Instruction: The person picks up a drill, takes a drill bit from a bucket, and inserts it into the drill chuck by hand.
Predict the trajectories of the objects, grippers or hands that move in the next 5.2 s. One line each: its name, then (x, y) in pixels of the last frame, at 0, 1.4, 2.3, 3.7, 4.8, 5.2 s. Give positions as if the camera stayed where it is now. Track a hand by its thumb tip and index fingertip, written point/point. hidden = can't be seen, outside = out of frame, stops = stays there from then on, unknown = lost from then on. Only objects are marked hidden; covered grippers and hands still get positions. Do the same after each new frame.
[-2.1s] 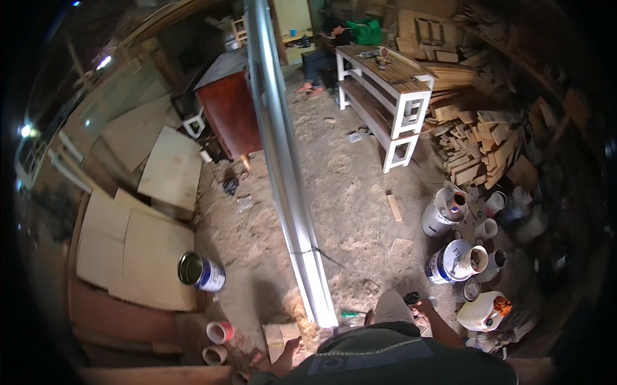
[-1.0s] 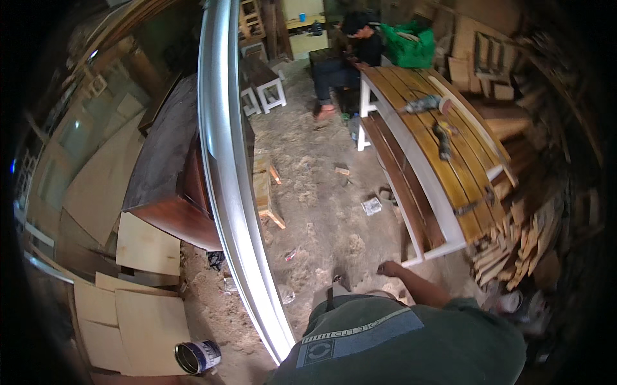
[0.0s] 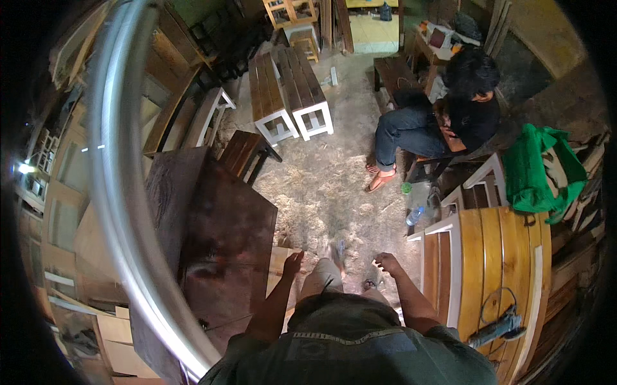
wooden drawer: hidden (421, 41) (421, 48) (406, 57) (407, 29) (407, 29)
small white plastic bag of screws: hidden hidden hidden (417, 65) (415, 52) (399, 28)
left hand: (304, 251)/(303, 256) (305, 81)/(306, 88) (322, 36)/(319, 41) (328, 30)/(326, 34) (363, 27)/(363, 32) (394, 16)/(399, 22)
right hand: (374, 257)/(375, 260) (388, 65)/(390, 68) (429, 67)/(428, 67) (391, 68)/(390, 71) (409, 37)/(411, 40) (390, 10)/(394, 9)

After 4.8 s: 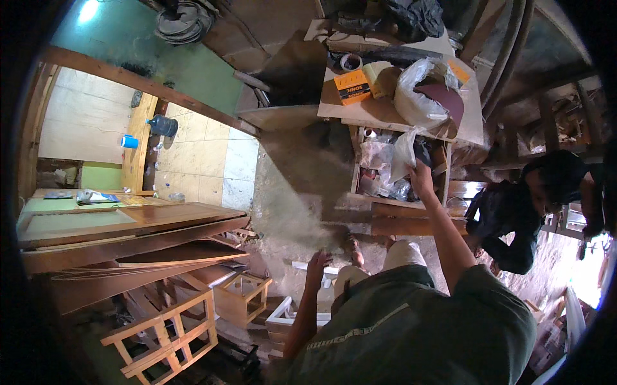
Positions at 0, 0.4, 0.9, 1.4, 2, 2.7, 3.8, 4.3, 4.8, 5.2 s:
small white plastic bag of screws: (404, 156) (382, 181) (371, 176) (362, 182) (370, 196) (440, 284) (507, 346) (527, 342) (550, 321) (568, 307)
left hand: (324, 254)/(327, 251) (360, 185)/(379, 178) (352, 185)/(374, 171) (350, 203)/(374, 180) (363, 221)/(387, 193) (445, 293)/(453, 295) (526, 348)/(520, 354) (541, 344)/(535, 352) (564, 320)/(560, 327) (580, 305)/(576, 312)
right hand: (408, 166)/(408, 161) (399, 215)/(396, 200) (379, 244)/(381, 222) (359, 268)/(369, 243) (385, 299)/(380, 278) (442, 316)/(445, 315) (529, 376)/(527, 377) unknown

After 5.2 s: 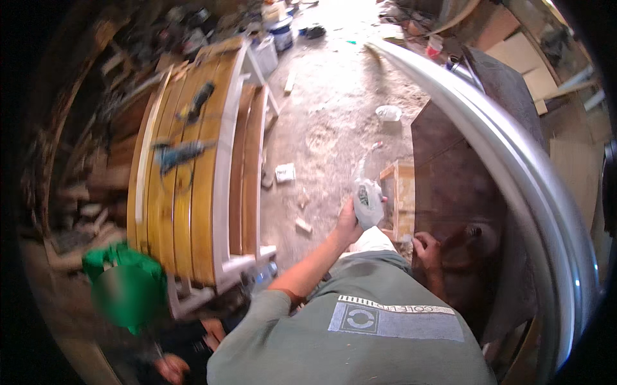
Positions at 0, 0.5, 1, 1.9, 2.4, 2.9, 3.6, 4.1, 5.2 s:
small white plastic bag of screws: (367, 200) (327, 54) (313, 8) outside outside outside (281, 7) outside outside
yellow and black cordless drill: (198, 102) (198, 102) (198, 102) (198, 102) (198, 102) (198, 102) (198, 102) (210, 37) outside
left hand: (357, 189)/(376, 190) (320, 48)/(333, 49) (308, 5)/(317, 7) outside outside (271, 14)/(271, 18) (196, 120)/(203, 135) (215, 37)/(215, 43) outside
right hand: (416, 242)/(417, 239) (385, 155)/(387, 159) (353, 64)/(356, 67) outside outside outside (287, 1)/(288, 2) outside outside

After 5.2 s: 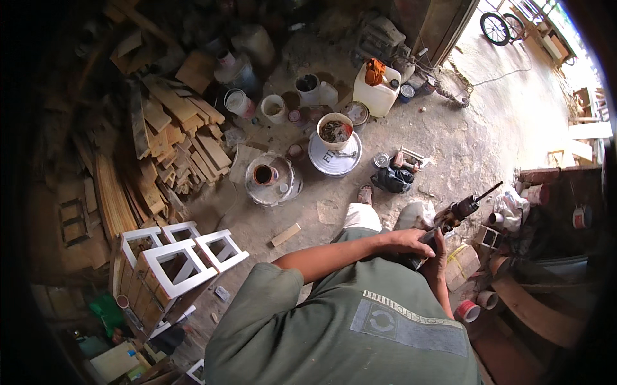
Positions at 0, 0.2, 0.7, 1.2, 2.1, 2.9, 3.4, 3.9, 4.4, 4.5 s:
small white plastic bag of screws: (415, 216) (427, 196) (424, 171) (420, 151) (421, 180) (425, 181) (428, 178) (430, 183) (456, 208) (462, 214)
yellow and black cordless drill: (447, 221) (459, 195) (462, 176) (428, 126) (430, 160) (438, 163) (438, 161) (443, 165) (475, 194) (481, 201)
small cream bucket of hardware: (335, 131) (335, 131) (335, 131) (335, 131) (335, 131) (335, 131) (335, 131) (336, 139) (337, 140) (341, 142)
red and clear plastic packet: (346, 130) (346, 130) (346, 130) (346, 130) (346, 130) (327, 122) (327, 120) (339, 131) stops
metal drill bit: (490, 191) (490, 160) (464, 134) (401, 97) (418, 147) (426, 154) (427, 152) (431, 156) hidden hidden
left hand: (435, 254)/(436, 251) (444, 233)/(431, 236) (375, 168)/(370, 177) (347, 184)/(350, 192) (349, 137)/(347, 128) (326, 125)/(324, 123) (326, 120)/(320, 119) (324, 137)/(311, 141) (329, 153)/(330, 157) (330, 156)/(331, 160)
right hand: (441, 234)/(429, 229) (455, 210)/(448, 209) (459, 181)/(449, 185) (428, 136)/(429, 142) (435, 179)/(438, 180) (440, 182)/(442, 185) (442, 180)/(444, 182) (445, 184)/(448, 187) (472, 208)/(470, 213) (477, 214)/(474, 219)

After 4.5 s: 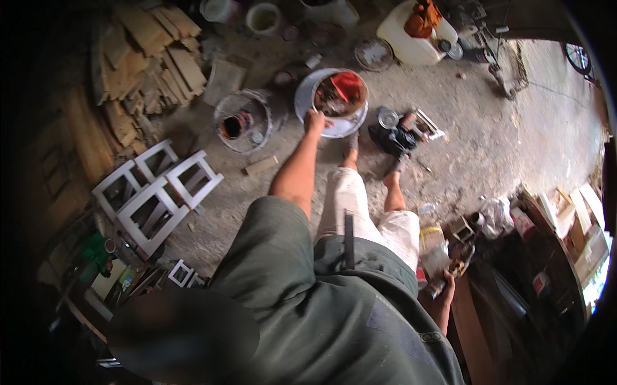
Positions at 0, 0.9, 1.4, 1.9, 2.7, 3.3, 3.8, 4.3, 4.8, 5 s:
small white plastic bag of screws: (436, 260) (474, 248) hidden hidden hidden hidden (604, 186) hidden hidden hidden
yellow and black cordless drill: (459, 267) (479, 254) (491, 238) (531, 218) (575, 208) (591, 191) (601, 190) (606, 188) hidden hidden
small cream bucket of hardware: (340, 94) (481, 123) (526, 102) (586, 120) (595, 126) hidden hidden hidden hidden hidden
red and clear plastic packet: (347, 86) (489, 115) (529, 100) (586, 119) (596, 124) hidden hidden hidden hidden hidden
metal drill bit: hidden hidden hidden (541, 207) (579, 197) (595, 187) (603, 181) hidden hidden hidden
left hand: (321, 112)/(322, 116) (456, 137)/(453, 128) (515, 106)/(505, 99) (579, 113)/(577, 111) (592, 126)/(589, 124) unknown
right hand: (447, 272)/(443, 272) (472, 253)/(470, 251) (490, 232)/(488, 232) (532, 212)/(528, 211) (575, 204)/(573, 205) (592, 187)/(590, 187) (601, 187)/(600, 188) (606, 185)/(605, 185) unknown

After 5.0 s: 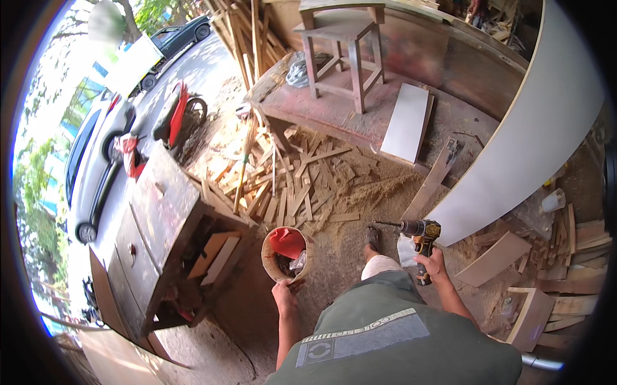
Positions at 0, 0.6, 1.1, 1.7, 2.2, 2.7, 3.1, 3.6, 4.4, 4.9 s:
small white plastic bag of screws: (408, 250) (428, 166) (430, 186) (420, 131) (409, 91) (410, 110) (410, 104) stops
yellow and black cordless drill: (424, 234) (449, 159) (461, 187) (379, 125) (315, 109) (324, 116) (358, 107) (359, 118) (372, 128) (398, 146)
small cream bucket of hardware: (287, 254) (359, 140) (381, 126) (380, 116) stops
red and clear plastic packet: (287, 243) (364, 133) (387, 122) (386, 113) stops
metal drill bit: (386, 223) (420, 144) (451, 161) (330, 120) (278, 98) (283, 104) (314, 86) (333, 91) (348, 94) hidden
left hand: (289, 280)/(292, 277) (342, 160)/(345, 160) (367, 132)/(370, 137) (350, 111)/(366, 116) (284, 103)/(298, 100) (291, 107)/(306, 105) (327, 86)/(345, 90) (344, 92)/(346, 99) (366, 94)/(369, 99) (369, 106)/(370, 116)
right hand: (417, 258)/(419, 251) (436, 179)/(440, 175) (439, 197)/(449, 198) (368, 148)/(377, 141) (412, 96)/(416, 102) (411, 125)/(417, 119) (352, 123)/(350, 110) (360, 128)/(361, 104) (371, 141)/(373, 119) (393, 153)/(406, 131)

